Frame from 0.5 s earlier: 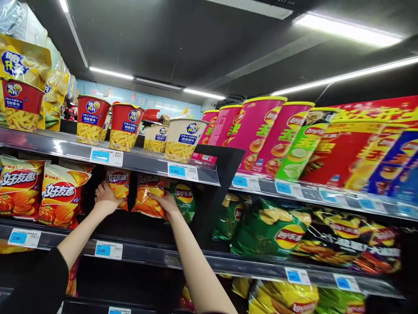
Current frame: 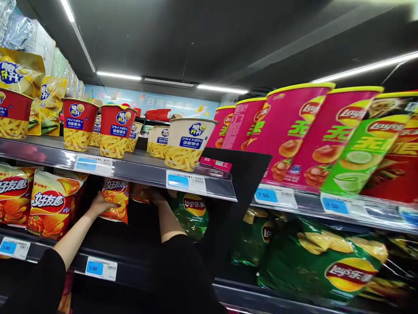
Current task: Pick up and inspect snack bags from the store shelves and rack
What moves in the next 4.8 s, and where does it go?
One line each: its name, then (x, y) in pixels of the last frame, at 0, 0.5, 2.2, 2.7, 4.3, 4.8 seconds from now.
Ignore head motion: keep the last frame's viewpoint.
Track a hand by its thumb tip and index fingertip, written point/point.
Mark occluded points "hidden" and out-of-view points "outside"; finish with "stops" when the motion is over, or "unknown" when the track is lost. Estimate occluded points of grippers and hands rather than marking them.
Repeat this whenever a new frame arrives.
orange chip bag: (114, 205) (118, 217) (107, 299) (107, 303) (150, 207) (144, 194)

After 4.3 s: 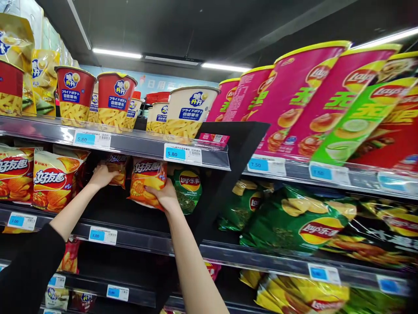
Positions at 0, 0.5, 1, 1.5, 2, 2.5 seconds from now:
orange chip bag: (148, 182) (143, 174) stops
orange chip bag: (116, 170) (116, 171) (113, 194) (110, 255) (116, 274) (107, 261)
left hand: (120, 171)/(114, 165) (117, 169)/(114, 169) (116, 198)/(110, 188) (103, 256)/(96, 233) (96, 281)/(111, 258) (102, 264)/(92, 238)
right hand: (144, 184)/(155, 176) (143, 169)/(144, 169) (126, 204)/(133, 191) (117, 304)/(128, 251) unknown

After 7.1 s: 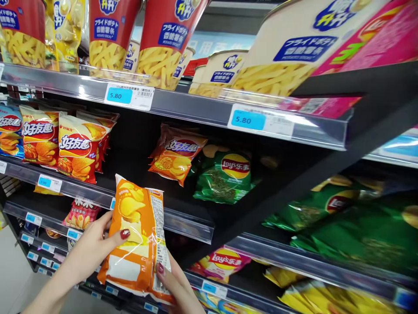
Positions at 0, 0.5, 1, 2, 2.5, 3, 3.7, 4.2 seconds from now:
orange chip bag: (137, 237) (151, 217) (122, 230) (186, 165) stops
red and cream chip bag: (79, 147) (79, 147) (79, 147) (82, 152) (77, 177) (71, 239) (63, 255) (72, 257)
left hand: (126, 231)/(128, 211) (119, 238)/(119, 211) (116, 243)/(112, 208) (83, 161)/(68, 144) (73, 184)/(62, 162) (54, 234)/(65, 217) (44, 259)/(65, 253) (64, 251)/(66, 229)
right hand: (157, 255)/(147, 228) (138, 243)/(170, 225) (126, 270)/(153, 216) (173, 174)/(207, 168) (127, 213)/(138, 187) (88, 242)/(92, 224) (84, 258)/(81, 242) (72, 269)/(85, 246)

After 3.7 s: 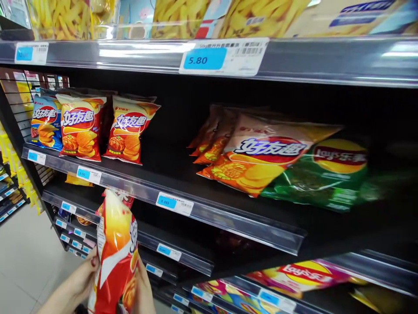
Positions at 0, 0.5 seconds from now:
red and cream chip bag: (115, 255) (124, 258)
left hand: (98, 259)/(114, 251) (114, 250)/(107, 224)
right hand: (135, 258)/(125, 239) (128, 273)/(131, 245)

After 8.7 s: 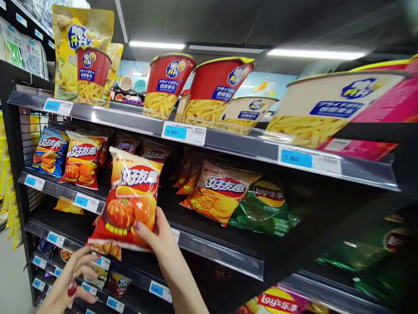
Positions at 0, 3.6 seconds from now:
red and cream chip bag: (127, 143) (155, 170)
left hand: (74, 277)/(89, 248) (127, 158)/(121, 151)
right hand: (133, 217)/(139, 206) (156, 184)/(171, 176)

